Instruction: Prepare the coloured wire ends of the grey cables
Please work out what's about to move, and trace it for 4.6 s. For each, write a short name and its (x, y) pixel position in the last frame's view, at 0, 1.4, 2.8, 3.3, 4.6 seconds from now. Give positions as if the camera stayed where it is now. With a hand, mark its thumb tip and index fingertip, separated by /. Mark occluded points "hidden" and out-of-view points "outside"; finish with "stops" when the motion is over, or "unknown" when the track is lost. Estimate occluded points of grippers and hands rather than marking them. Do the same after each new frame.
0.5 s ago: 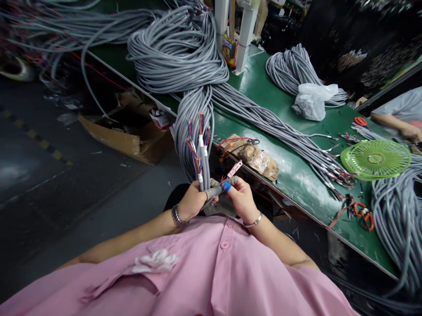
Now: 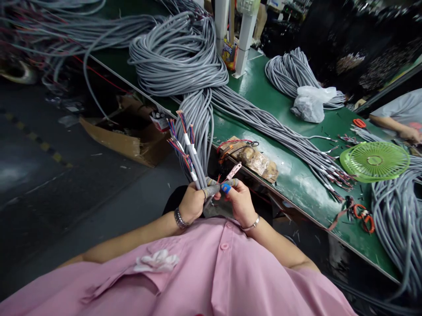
bunch of grey cables with coloured wire ends: (194, 164) (207, 169) (208, 161) (202, 160) (197, 163)
left hand: (219, 188)/(217, 191) (217, 200)/(213, 204) (225, 191)/(222, 194) stops
right hand: (223, 186)/(225, 187) (217, 189)/(220, 190) (243, 164)/(231, 170) (239, 167)/(230, 170) (239, 168)/(231, 170)

